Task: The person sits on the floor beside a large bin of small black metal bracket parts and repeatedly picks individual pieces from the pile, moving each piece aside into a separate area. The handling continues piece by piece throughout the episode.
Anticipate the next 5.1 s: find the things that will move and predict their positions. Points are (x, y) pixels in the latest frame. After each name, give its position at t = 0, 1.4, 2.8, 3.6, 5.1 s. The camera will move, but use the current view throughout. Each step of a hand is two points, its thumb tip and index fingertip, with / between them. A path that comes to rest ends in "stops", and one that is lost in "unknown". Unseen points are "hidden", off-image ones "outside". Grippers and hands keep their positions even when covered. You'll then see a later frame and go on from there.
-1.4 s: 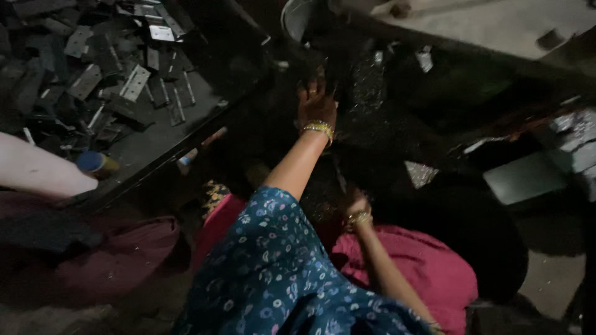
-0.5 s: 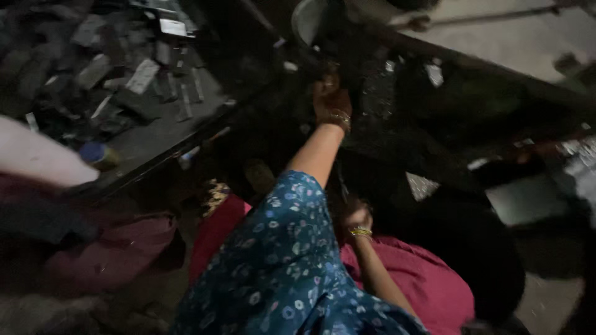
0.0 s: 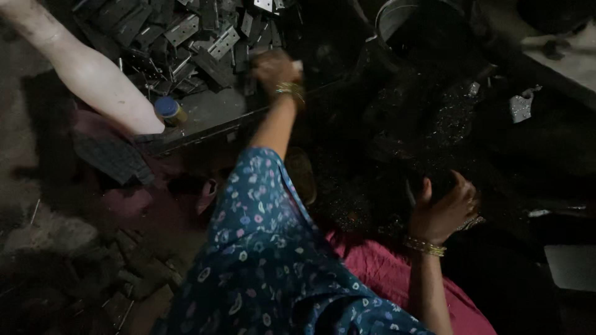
dark metal machine lever: (411, 194) hidden (380, 193) (375, 197) (387, 199)
dark metal hinge: (253, 76) (319, 83) (395, 90) (399, 75) (406, 89)
left hand: (296, 79)/(274, 61) (313, 82)/(318, 73) (403, 115)/(406, 107) (412, 98)/(412, 89) (409, 121)/(410, 95)
right hand: (419, 184)/(448, 182) (396, 178)/(419, 181) (370, 202)/(387, 205) (368, 206)/(387, 200) (380, 194)/(398, 195)

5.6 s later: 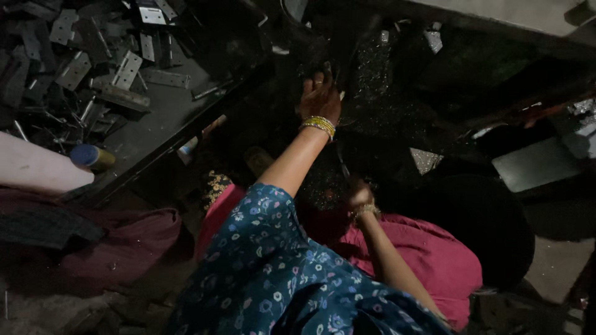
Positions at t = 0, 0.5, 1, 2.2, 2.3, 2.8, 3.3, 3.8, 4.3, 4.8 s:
dark metal machine lever: (345, 169) (344, 166) (348, 167) (359, 166) (361, 159) hidden hidden hidden (354, 162) hidden
dark metal hinge: (326, 73) (329, 64) (325, 58) hidden hidden hidden hidden hidden hidden hidden
dark metal hinge: (209, 90) (209, 90) (209, 90) (209, 90) (217, 75) (212, 68) (306, 139) (329, 85) (328, 72) (331, 56)
left hand: (331, 95)/(333, 78) (341, 87)/(341, 64) (336, 86)/(332, 82) (255, 77)/(256, 77) (230, 81)/(221, 60) (208, 68)/(207, 60) (309, 131)/(307, 118) (347, 107)/(340, 84) (337, 92)/(335, 86) (338, 77)/(338, 64)
right hand: (346, 176)/(351, 173) (349, 174)/(353, 177) (347, 182)/(352, 184) (352, 188)/(360, 180) (355, 194)/(357, 179) (349, 155)/(363, 151) (314, 134)/(324, 116) (359, 145)/(360, 150) (353, 176)/(359, 157) (353, 177)/(362, 162)

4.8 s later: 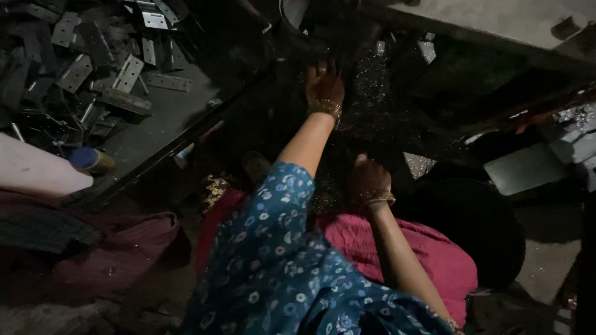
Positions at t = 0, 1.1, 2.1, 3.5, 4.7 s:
dark metal hinge: (329, 63) (321, 98) (325, 76) (322, 59) hidden
left hand: (335, 84)/(335, 70) (329, 120)/(326, 100) (337, 97)/(331, 74) (327, 82)/(328, 68) (331, 77)/(329, 71)
right hand: (349, 182)/(358, 167) (353, 151)/(353, 158) (351, 173)/(353, 171) (345, 178)/(353, 177) (353, 177)/(356, 158)

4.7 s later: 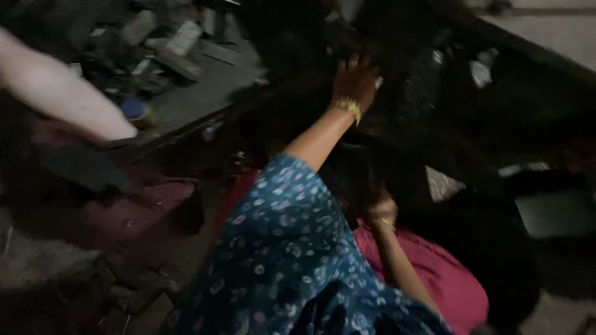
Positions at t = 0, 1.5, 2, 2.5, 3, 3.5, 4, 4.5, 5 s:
gray metal hinge with holes: (219, 52) (369, 92) (368, 78) (371, 81) (374, 65) (371, 57) (372, 55) hidden hidden
left hand: (373, 81)/(372, 74) (374, 114)/(368, 107) (376, 102)/(374, 81) (367, 97)/(370, 76) (373, 91)/(375, 80) (371, 87)/(367, 86) (376, 86)/(380, 70) (382, 87)/(386, 81) (372, 110)/(373, 89)
right hand: (372, 184)/(379, 166) (373, 181)/(377, 178) (362, 182)/(372, 182) (359, 187)/(364, 186) (359, 193)/(363, 194) (360, 195)/(365, 191) (362, 179)/(370, 177) (370, 160)/(384, 167) (361, 173)/(377, 177)

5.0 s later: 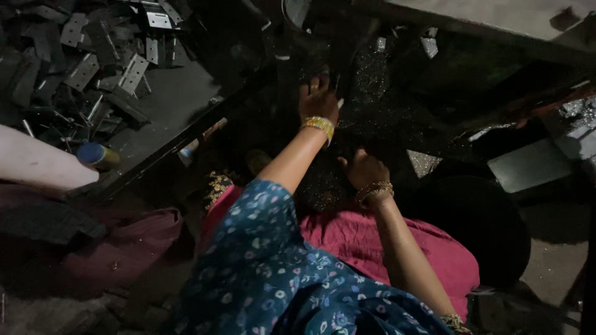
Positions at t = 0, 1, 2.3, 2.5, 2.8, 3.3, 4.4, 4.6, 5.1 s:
dark metal hinge: hidden hidden hidden hidden hidden (161, 43) (335, 91) (322, 86) (322, 77)
left hand: (339, 104)/(335, 83) (337, 86)/(334, 79) (339, 73)/(332, 61) (251, 77)/(247, 64) (230, 55)/(219, 50) (169, 44)/(158, 36) (345, 114)/(342, 103) (334, 106)/(327, 100) (330, 102)/(328, 79)
right hand: (342, 166)/(359, 167) (343, 184)/(350, 184) (352, 180)/(356, 167) (366, 161)/(380, 147) (383, 149)/(397, 144) (384, 149)/(401, 143) (350, 162)/(365, 160) (340, 167)/(358, 173) (335, 175)/(346, 174)

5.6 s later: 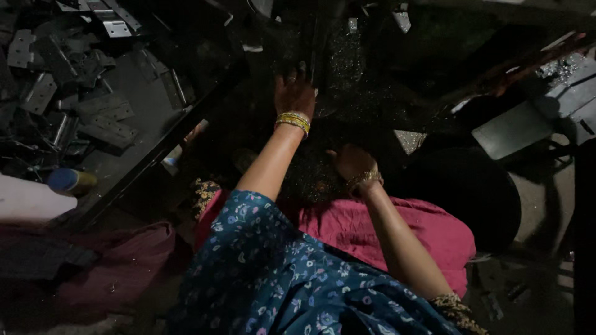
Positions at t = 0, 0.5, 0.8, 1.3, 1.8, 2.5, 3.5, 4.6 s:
dark metal hinge: (302, 72) (301, 69) (299, 70) (297, 66) (297, 51) hidden hidden hidden
left hand: (315, 89)/(312, 68) (310, 86)/(308, 69) (308, 87)/(309, 73) (310, 83)/(305, 75) (305, 71)/(306, 60) (297, 74)/(293, 73) (310, 95)/(300, 79) (306, 89)/(304, 74)
right hand: (326, 161)/(340, 166) (330, 166)/(339, 169) (330, 167)/(336, 167) (321, 176)/(334, 167) (324, 176)/(332, 168) (322, 169)/(326, 163) (330, 151)/(346, 144) (327, 168)/(335, 162)

